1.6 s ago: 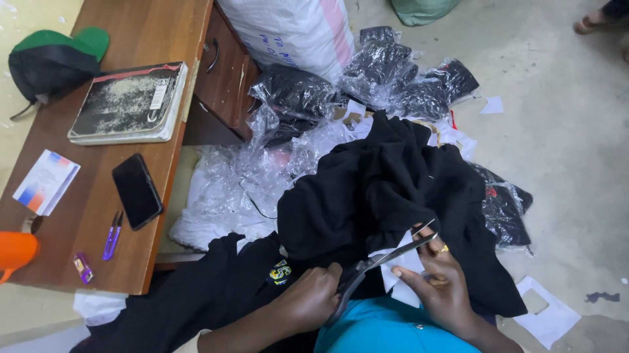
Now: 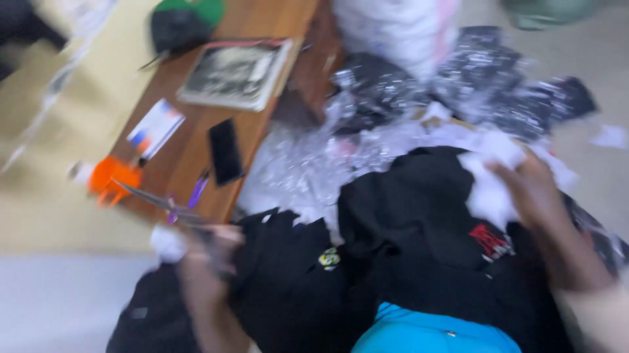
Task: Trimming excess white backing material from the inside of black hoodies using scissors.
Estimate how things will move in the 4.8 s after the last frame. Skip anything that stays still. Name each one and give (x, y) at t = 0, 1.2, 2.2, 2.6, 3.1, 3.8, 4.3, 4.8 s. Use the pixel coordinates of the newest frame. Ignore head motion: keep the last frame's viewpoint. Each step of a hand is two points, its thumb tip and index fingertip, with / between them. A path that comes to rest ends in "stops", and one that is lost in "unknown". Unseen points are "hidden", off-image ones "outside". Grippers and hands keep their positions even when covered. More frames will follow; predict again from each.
large black-handled scissors: (187, 220) (436, 201) (458, 207) (436, 195) (463, 178) (465, 232) (455, 169) (461, 165)
black hoodie: (231, 289) (304, 261) stops
black hoodie: (428, 226) (483, 242) (492, 230) (495, 230) (498, 229) (440, 207) (469, 230) (483, 249)
white backing piece: hidden (479, 256) (483, 278) (479, 273) (474, 249) (556, 232) (514, 222) (517, 217)
left hand: (227, 247)/(226, 247) (462, 258)/(461, 246) (455, 262)/(458, 251) (479, 240)/(470, 223) (465, 213)/(471, 206) (494, 261)/(465, 238) (467, 209)/(458, 207) (474, 207)/(461, 211)
right hand: (431, 164)/(434, 160) (497, 287)/(477, 275) (511, 256)/(498, 281) (501, 291)/(499, 278) (509, 258)/(519, 256) (627, 233)/(614, 222) (548, 268)/(554, 249) (527, 256)/(516, 242)

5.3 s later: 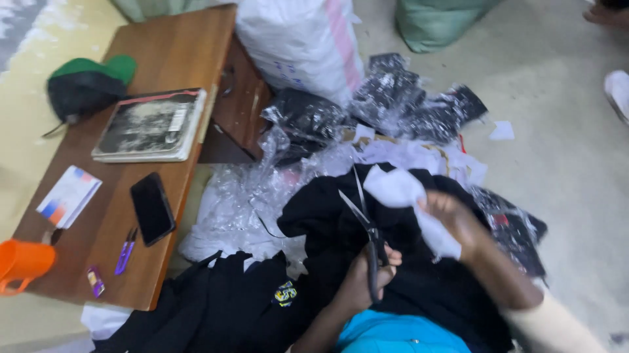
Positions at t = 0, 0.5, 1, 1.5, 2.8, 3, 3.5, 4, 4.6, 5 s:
large black-handled scissors: (372, 231) (406, 214) (414, 282) (430, 282) (398, 237) (394, 240) (416, 261) (434, 246) (402, 238) (409, 254)
black hoodie: (393, 240) (398, 204) (415, 211) (410, 214) (400, 202) (409, 202) (410, 204) (409, 206) (418, 202) (423, 205)
white backing piece: (411, 204) (441, 230) (485, 192) (490, 186) (468, 211) (467, 218) (488, 223) (482, 229) (479, 242) (500, 248)
left hand: (391, 270)/(391, 253) (407, 256)/(413, 242) (395, 324)/(390, 318) (413, 326)/(414, 320) (372, 263)/(368, 255) (359, 249)/(356, 242) (397, 293)/(390, 281) (417, 280)/(407, 270) (365, 245)/(366, 233) (382, 278)/(379, 268)
right hand: (424, 203)/(415, 208) (433, 236)/(426, 236) (486, 205)/(483, 214) (497, 193)/(491, 190) (483, 222)/(472, 210) (496, 203)/(462, 210) (487, 230)/(472, 227) (476, 244)/(465, 250) (494, 224)/(467, 227) (489, 248)/(488, 237)

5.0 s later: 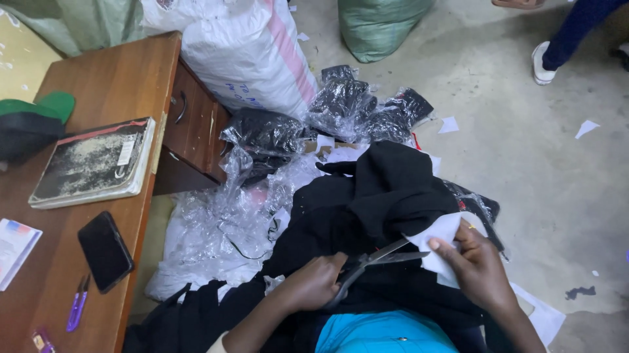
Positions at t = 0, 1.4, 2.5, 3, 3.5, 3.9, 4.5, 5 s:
large black-handled scissors: (366, 260) (386, 242) (273, 209) (314, 258) (347, 188) (359, 283) (333, 284) (328, 290)
black hoodie: (374, 211) (357, 220) (367, 211) (351, 231) (379, 222) (359, 214) (359, 223) (350, 227)
white backing piece: (444, 243) (436, 250) (337, 239) (305, 212) (372, 251) (394, 215) (383, 223) (371, 228)
left hand: (343, 288)/(339, 278) (410, 281)/(411, 278) (309, 246)/(303, 235) (348, 291)/(346, 268) (347, 216)/(348, 203) (346, 333)/(350, 314) (329, 336)/(324, 321) (322, 337)/(317, 324)
right hand: (435, 245)/(434, 234) (459, 238)/(446, 233) (386, 257)/(362, 232) (324, 207)/(332, 212) (372, 244)/(366, 253) (400, 215)/(396, 224) (387, 221)/(383, 228) (372, 229)/(374, 241)

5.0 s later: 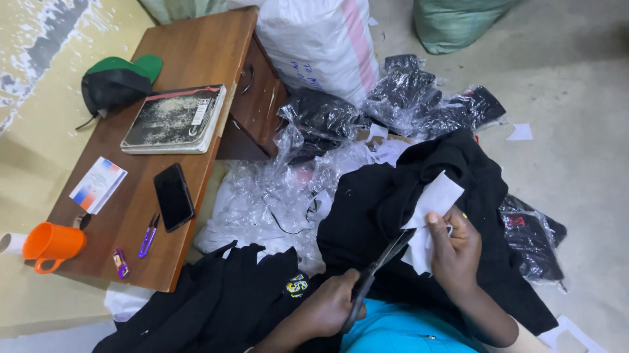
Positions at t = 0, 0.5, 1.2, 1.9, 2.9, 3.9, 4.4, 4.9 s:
large black-handled scissors: (374, 268) (390, 256) (368, 256) (352, 280) (361, 281) outside (298, 223) (377, 221)
black hoodie: (408, 211) (401, 206) (418, 207) (416, 203) (417, 208) (169, 323) (247, 267) (247, 267)
black hoodie: hidden hidden hidden hidden hidden (382, 218) (382, 218) (421, 218)
white backing piece: (430, 216) (426, 227) (431, 256) (434, 263) (390, 272) (404, 178) (406, 157) (420, 148)
left hand: (363, 309)/(359, 297) (379, 292)/(369, 285) (350, 261)/(333, 252) (318, 305)/(318, 299) (337, 311)/(334, 307) outside (314, 255)/(313, 250) (394, 257)/(392, 258)
right hand: (432, 216)/(431, 229) (428, 231)/(436, 257) (451, 225)/(424, 222) (427, 271)/(418, 249) (393, 288)/(389, 280) unknown

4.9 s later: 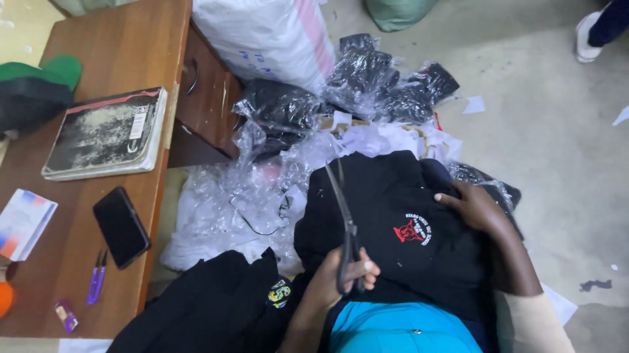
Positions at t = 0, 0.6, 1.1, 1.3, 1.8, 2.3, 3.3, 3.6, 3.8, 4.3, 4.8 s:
large black-handled scissors: (350, 227) (363, 205) (324, 195) (302, 210) (306, 214) (274, 204) (299, 197) (352, 210) (323, 221) (344, 201) (342, 183)
black hoodie: (393, 226) (390, 224) (419, 220) (420, 228) (421, 228) (415, 235) (405, 239) (391, 239) (393, 235) (400, 233) (402, 237)
white backing piece: (383, 144) (411, 126) stops
white backing piece: hidden (400, 225) (371, 259) (368, 264) (376, 268) (341, 205) (364, 211) (385, 197) (401, 215) (393, 216) (403, 208)
left hand: (370, 264)/(369, 264) (383, 225)/(373, 226) (352, 257)/(362, 222) (346, 257)/(344, 244) (349, 264)/(351, 240) (341, 227)/(326, 210) (329, 214)/(316, 205) (367, 231)/(367, 232) (352, 226)/(346, 225) (365, 219)/(353, 215) (367, 231)/(369, 212)
right hand: (440, 200)/(450, 192) (412, 254)/(424, 236) (388, 244)/(370, 250) (386, 248)/(369, 249) (387, 275)/(376, 270) (363, 212)/(365, 205) (374, 210)/(373, 204) (408, 195)/(404, 188) (425, 213)/(420, 209) (418, 225)/(424, 210) (368, 249)/(388, 220)

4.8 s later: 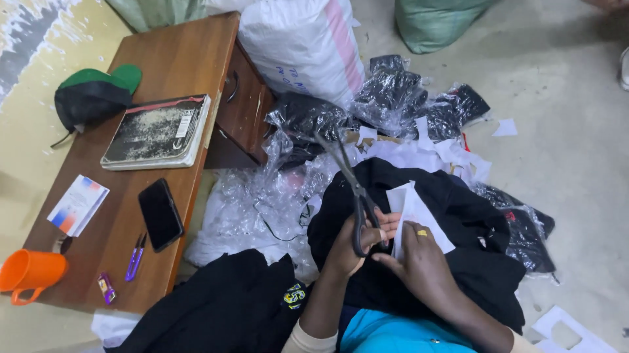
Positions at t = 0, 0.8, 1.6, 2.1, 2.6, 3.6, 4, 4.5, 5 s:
large black-handled scissors: (358, 190) (393, 290) (391, 262) (391, 255) (353, 252) (376, 266) (363, 256) (368, 268) (377, 265)
black hoodie: (413, 240) (396, 240) (402, 235) (398, 233) (401, 235) (399, 233) (407, 231) (402, 229) (400, 231)
white backing piece: (417, 218) (415, 193) (403, 216) (404, 220) (402, 227) (412, 245) (416, 241) (447, 230) (432, 238)
left hand: (381, 237)/(383, 220) (375, 335)/(372, 335) (397, 300)/(397, 298) (397, 291)/(387, 293) (335, 282)/(325, 275) (357, 301)/(351, 300) (334, 276)/(331, 269) (341, 294)/(340, 285) (351, 290)/(348, 283)
right hand: (382, 257)/(402, 230) (429, 202)/(419, 203) (402, 243)/(395, 241) (404, 245)/(395, 244) (428, 207)/(402, 209) (402, 262)/(400, 258) (442, 230)/(425, 226) (444, 238)/(441, 226) (432, 250)/(431, 236)

